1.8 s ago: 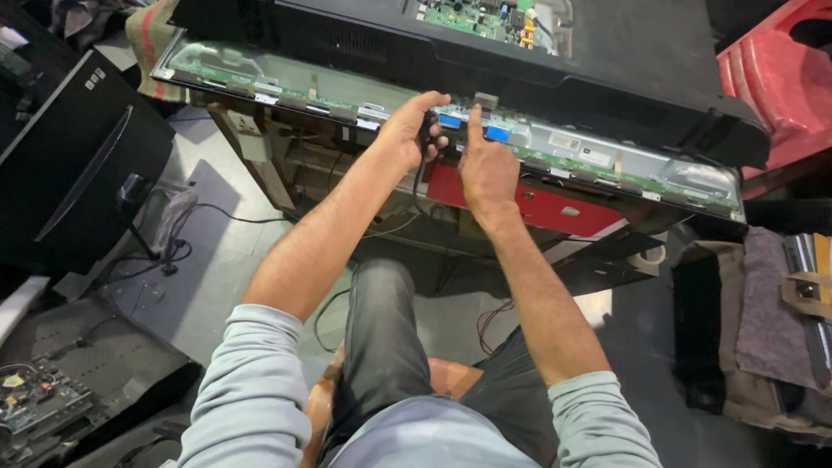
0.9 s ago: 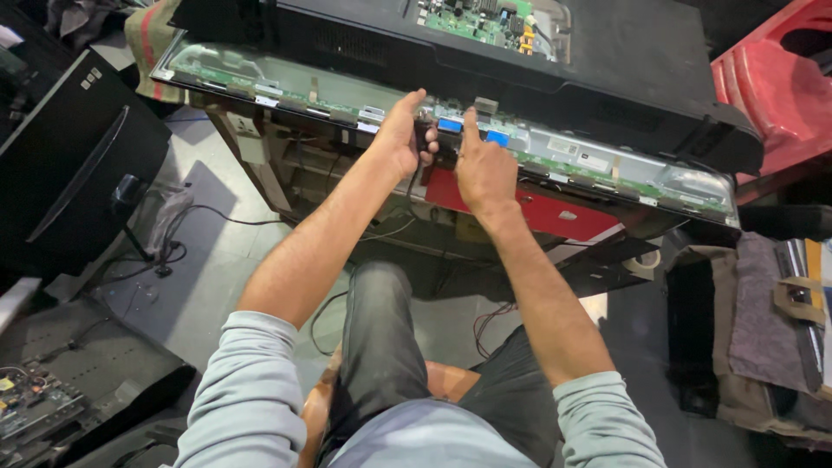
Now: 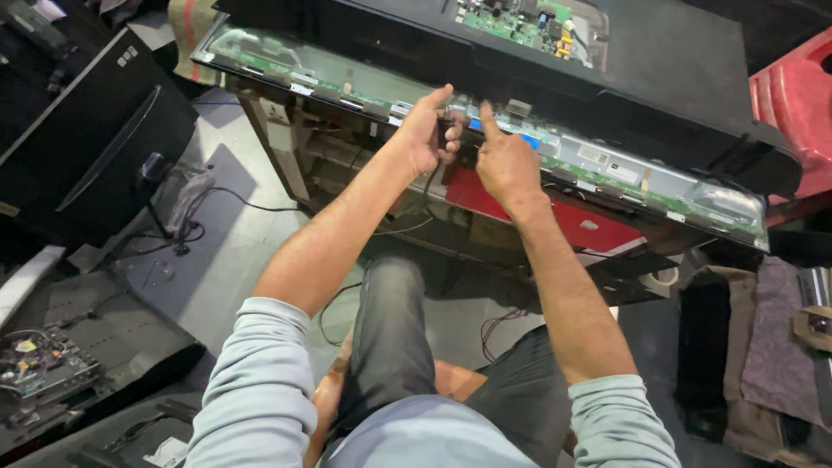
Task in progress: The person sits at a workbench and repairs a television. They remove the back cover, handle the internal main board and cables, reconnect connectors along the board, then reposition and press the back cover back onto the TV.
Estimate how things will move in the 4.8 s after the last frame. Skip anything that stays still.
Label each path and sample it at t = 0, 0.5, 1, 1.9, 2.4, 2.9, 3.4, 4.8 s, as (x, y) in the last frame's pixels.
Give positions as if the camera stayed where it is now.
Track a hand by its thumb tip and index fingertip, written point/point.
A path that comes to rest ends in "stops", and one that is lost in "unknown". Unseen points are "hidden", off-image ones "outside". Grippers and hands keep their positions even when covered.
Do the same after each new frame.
black power plug with cord: (443, 130) (444, 133) (449, 133) (453, 137) (459, 137) (459, 137) (460, 140) (464, 164)
left hand: (451, 80)/(461, 114) (453, 85)/(465, 119) (466, 92)/(465, 116) (466, 95)/(465, 117) (473, 98)/(470, 120) (472, 103)/(471, 118) (479, 101)/(476, 116) (471, 123)/(474, 129)
right hand: (485, 150)/(484, 102) (487, 149)/(483, 103) (490, 148)/(484, 108) (483, 153)/(479, 109) (486, 156)/(491, 108) (485, 154)/(488, 109) (480, 158)/(485, 107) (540, 134)/(544, 128)

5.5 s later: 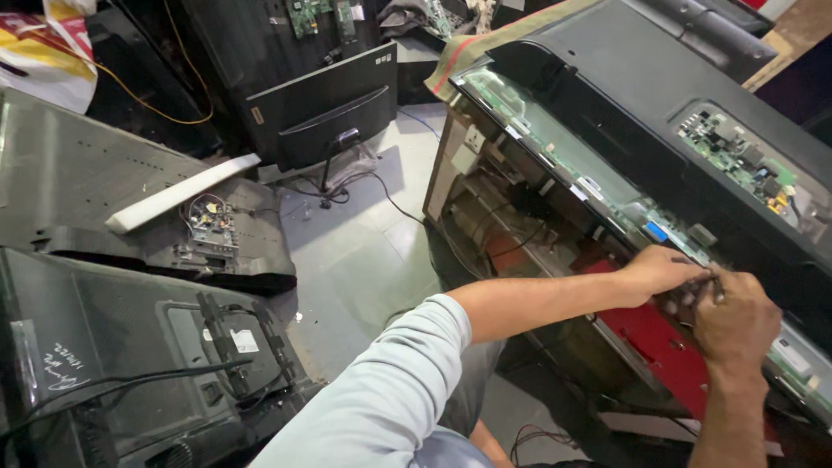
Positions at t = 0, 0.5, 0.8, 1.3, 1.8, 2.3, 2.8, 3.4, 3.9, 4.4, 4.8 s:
black power plug with cord: (679, 296) (677, 286) (674, 285) (668, 288) (645, 284) stops
left hand: (722, 263)/(718, 277) (710, 258)/(709, 277) (711, 257)/(708, 279) (707, 262)/(699, 278) (674, 270)/(673, 281) (677, 273)/(672, 285) (677, 273)/(674, 284) (676, 274)/(676, 283) (675, 272)/(674, 282) (673, 277)/(674, 284) (675, 284)/(683, 286)
right hand: (710, 284)/(710, 275) (703, 279)/(711, 285) (704, 278)/(711, 290) (695, 280)/(710, 282) (698, 294)/(704, 287) (688, 288)/(691, 285) (698, 288)/(701, 281) (690, 284)/(694, 282) (700, 283)/(696, 284) (693, 280)/(697, 282) (694, 283)/(689, 289)

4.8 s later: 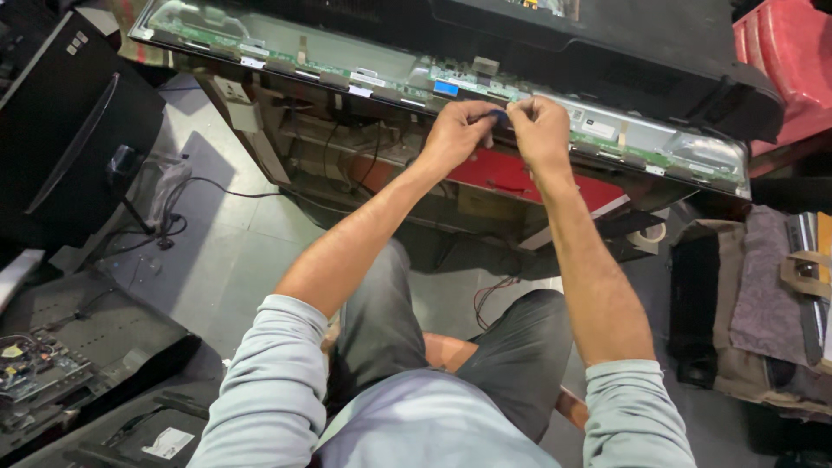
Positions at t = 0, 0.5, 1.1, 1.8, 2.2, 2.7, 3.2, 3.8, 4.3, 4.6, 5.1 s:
black TV back cover: (493, 25) (493, 25) (493, 25) (493, 25) (493, 25) (493, 25) (488, 12) outside outside outside (492, 8)
black power plug with cord: (477, 138) (476, 135) (469, 130) (465, 126) (462, 125) (451, 120) hidden hidden hidden hidden hidden
left hand: (495, 117)/(503, 113) (494, 117)/(504, 109) (489, 114)/(498, 109) (487, 122)/(493, 115) (487, 124)/(492, 115) (470, 113)/(474, 95) (356, 38)/outside (353, 26)/outside unknown
right hand: (510, 104)/(510, 112) (507, 110)/(505, 124) (536, 126)/(527, 144) (528, 160)/(533, 150) (513, 129)/(502, 89) (533, 105)/(541, 81) (573, 85)/(609, 20) (597, 59)/outside (599, 45)/outside (593, 60)/outside (580, 78)/(603, 19)

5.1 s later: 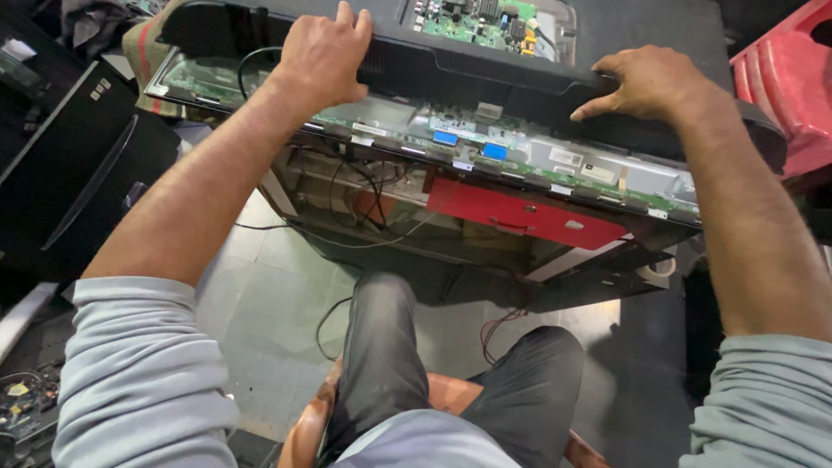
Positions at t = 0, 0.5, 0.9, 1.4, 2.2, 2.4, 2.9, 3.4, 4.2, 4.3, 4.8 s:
left hand: (358, 92)/(359, 14) (362, 96)/(361, 12) (383, 95)/(360, 20) (407, 164)/(431, 113) (414, 168)/(442, 107) (418, 178)/(437, 107) (428, 176)/(427, 102) (426, 175)/(430, 105) (423, 174)/(418, 115) stops
right hand: (579, 124)/(601, 67) (575, 125)/(570, 97) (476, 172)/(474, 125) (468, 161)/(474, 122) (466, 162)/(470, 122) (464, 162)/(468, 122) (465, 162)/(468, 123) (467, 164)/(469, 125) (444, 166)/(441, 119) (434, 163)/(429, 117) (425, 155)/(426, 113)

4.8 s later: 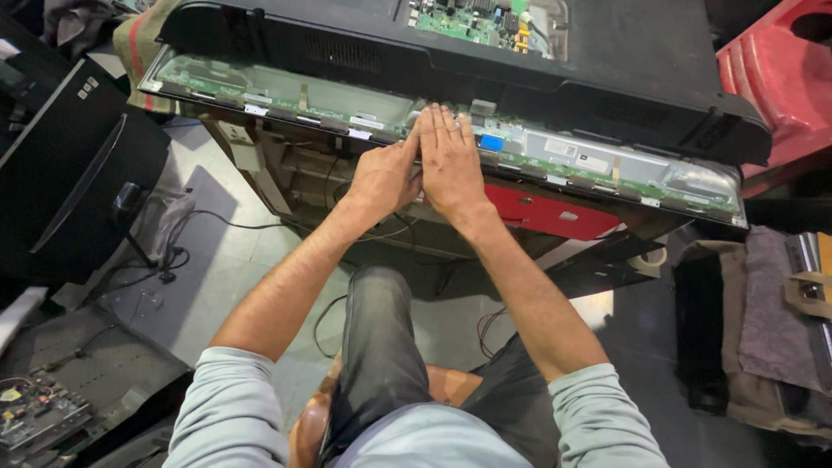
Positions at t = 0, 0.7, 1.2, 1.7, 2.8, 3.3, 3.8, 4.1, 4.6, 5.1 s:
black power plug with cord: hidden (390, 187) (333, 242) (355, 250) (375, 251) (324, 219) (249, 137) (249, 121) stops
left hand: (423, 174)/(418, 111) (406, 186)/(396, 150) (353, 233)/(345, 218) (376, 247)/(376, 236) (393, 252)/(386, 238) (343, 213)/(325, 204) (264, 130)/(261, 125) (252, 109)/(262, 117) stops
right hand: (428, 151)/(429, 110) (427, 146)/(427, 106) (410, 135)/(403, 99) (415, 175)/(401, 140) (463, 166)/(457, 133) (458, 218)/(450, 195) (448, 290)/(446, 289) (445, 298)/(444, 296) (444, 302)/(443, 300) (442, 287)/(444, 284)

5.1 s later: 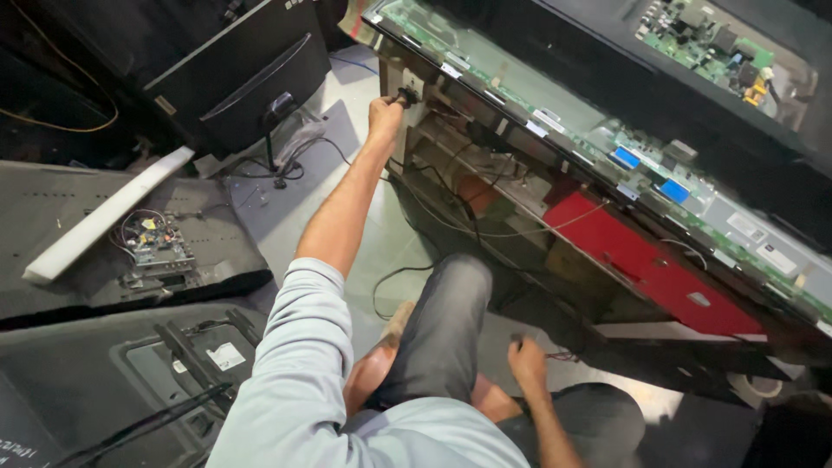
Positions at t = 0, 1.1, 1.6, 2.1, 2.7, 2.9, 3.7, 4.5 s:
left hand: (410, 87)/(412, 93) (417, 84)/(418, 93) (410, 86)/(414, 97) (411, 89)/(414, 92) (498, 17)/outside (614, 40)/(600, 1) (624, 61)/(588, 19) (624, 69)/(584, 10)
right hand: (510, 330)/(513, 328) (430, 110)/(413, 80) (430, 101)/(411, 56) (416, 108)/(402, 84) (673, 158)/(704, 133) (689, 147)/(744, 114) (792, 93)/(792, 84) (679, 145)/(736, 122)

